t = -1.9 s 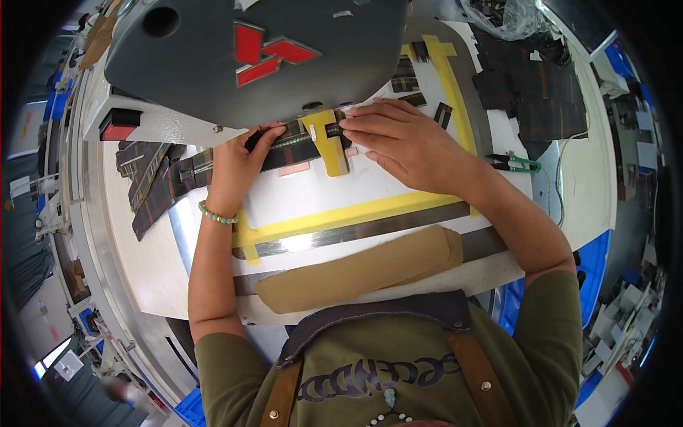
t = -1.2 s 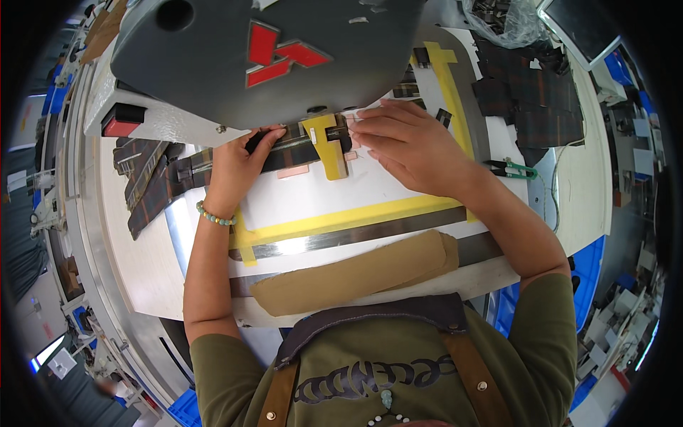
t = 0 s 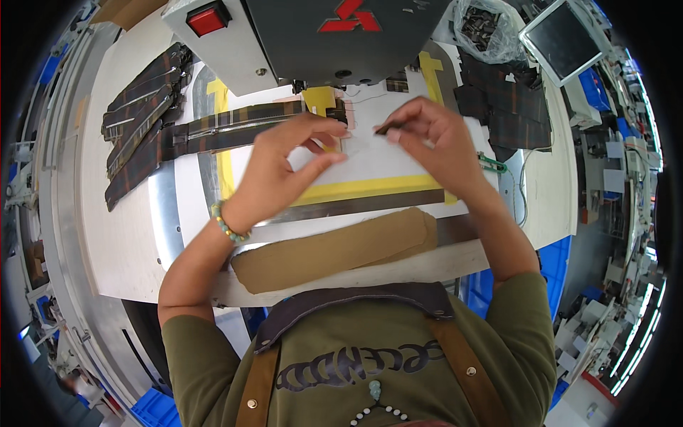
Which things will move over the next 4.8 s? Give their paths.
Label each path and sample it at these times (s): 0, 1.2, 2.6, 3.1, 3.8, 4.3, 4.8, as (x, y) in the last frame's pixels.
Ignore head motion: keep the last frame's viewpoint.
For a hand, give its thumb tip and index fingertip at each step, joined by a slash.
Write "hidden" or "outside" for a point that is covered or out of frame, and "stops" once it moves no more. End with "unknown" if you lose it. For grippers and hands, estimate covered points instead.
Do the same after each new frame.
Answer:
long plaid fabric strip with tan backing: (192, 138) (192, 132) (192, 136) (193, 137) (194, 137) (196, 135) (200, 120)
small dark fabric tab: (386, 128) (338, 111) (339, 110) (337, 111) hidden hidden hidden
left hand: (343, 159)/(340, 141) (329, 163)/(333, 117) (320, 159)/(325, 117) (323, 158)/(326, 114) (318, 157)/(325, 118) (322, 158)/(324, 118) (332, 135)/(330, 98)
right hand: (393, 132)/(393, 122) (345, 109)/(348, 116) (353, 110)/(356, 108) (362, 145)/(346, 123) (374, 133)/(366, 107) (364, 139)/(356, 107) (368, 120)/(360, 90)

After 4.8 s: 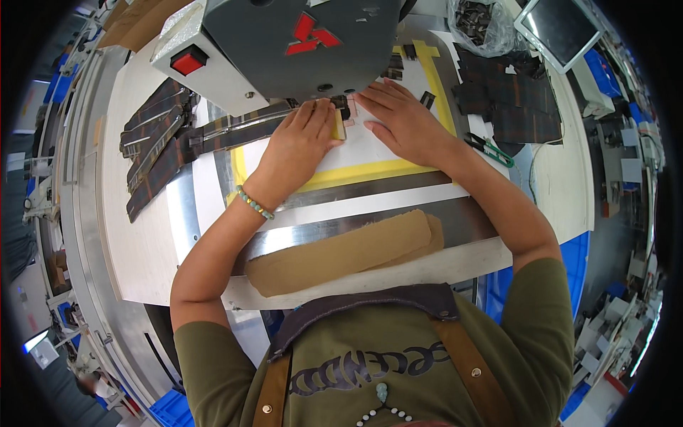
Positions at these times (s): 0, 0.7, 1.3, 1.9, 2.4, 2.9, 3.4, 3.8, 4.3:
long plaid fabric strip with tan backing: (207, 138) (205, 136) (199, 156) (200, 152) (194, 143) (276, 202) (395, 197) (380, 188) (385, 193)
left hand: (335, 143)/(330, 107) (335, 140)/(329, 105) (330, 162)/(328, 124) (182, 172)/(174, 148) (151, 169)/(157, 137) (361, 246)/(330, 168) (370, 242)/(400, 209) (361, 202)/(383, 163) (360, 184)/(362, 172)
right hand: (369, 125)/(359, 96) (369, 120)/(357, 91) (371, 140)/(358, 110) (451, 138)/(440, 120) (414, 191)/(395, 177) (414, 150)/(383, 137) (434, 128)/(419, 103) (423, 141)/(429, 135) (439, 95)/(427, 90)

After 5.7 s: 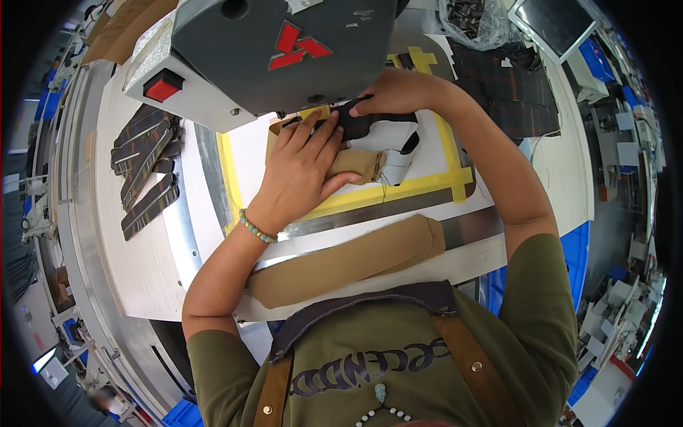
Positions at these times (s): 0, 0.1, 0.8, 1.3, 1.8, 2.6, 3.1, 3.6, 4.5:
left hand: (352, 176)/(337, 131) (352, 176)/(337, 129) (345, 184)/(334, 135) (330, 197)/(324, 147) (344, 193)/(333, 129) (328, 201)/(328, 155) (343, 193)/(338, 131) (342, 191)/(337, 130) (333, 184)/(319, 130)
right hand: (352, 112)/(368, 110) (350, 112)/(366, 109) (378, 135)/(351, 129) (375, 143)/(348, 138) (375, 143)/(350, 138) (371, 146)/(351, 140) (374, 144)/(355, 139) (379, 140)/(353, 135) (385, 134)/(354, 133)

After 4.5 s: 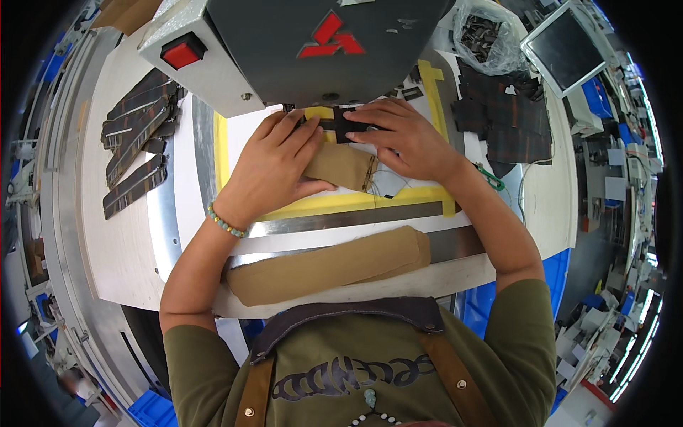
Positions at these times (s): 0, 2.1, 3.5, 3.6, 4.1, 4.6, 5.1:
left hand: (325, 186)/(320, 130) (329, 186)/(330, 141) (335, 182)/(336, 130) (339, 182)/(334, 130) (344, 179)/(336, 127) (341, 180)/(338, 130) (336, 171)/(327, 134)
right hand: (384, 143)/(353, 138) (376, 137)/(365, 116) (366, 151)/(353, 132) (367, 149)/(354, 131) (370, 153)/(357, 135) (368, 149)/(352, 125) (365, 151)/(350, 127)

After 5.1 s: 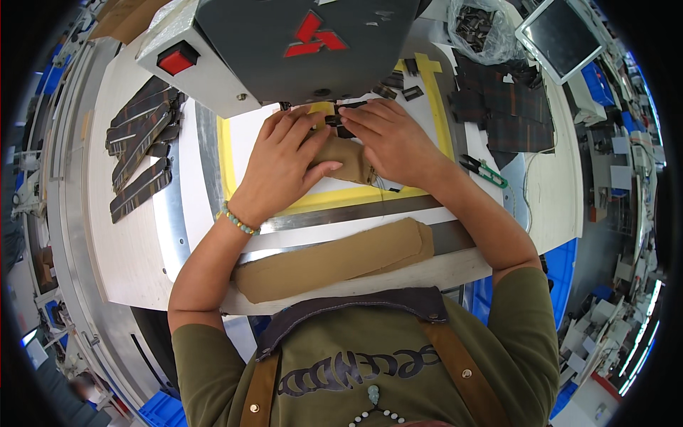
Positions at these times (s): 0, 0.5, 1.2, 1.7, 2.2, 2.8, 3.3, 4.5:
long plaid fabric strip with tan backing: (360, 163) (357, 161) (359, 155) (359, 154) (359, 155) (358, 156) (357, 156) (357, 150)

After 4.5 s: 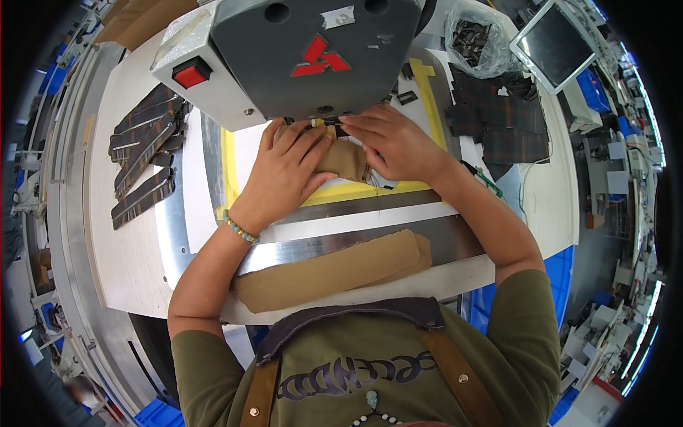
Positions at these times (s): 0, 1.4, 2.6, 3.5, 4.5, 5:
long plaid fabric strip with tan backing: (356, 163) (352, 182) stops
left hand: (331, 176)/(328, 139) (332, 191)/(340, 159) (336, 195)/(353, 160) stops
right hand: (365, 147)/(348, 128) (421, 57)/(425, 7) (363, 142)/(347, 125) (355, 140)/(348, 117) stops

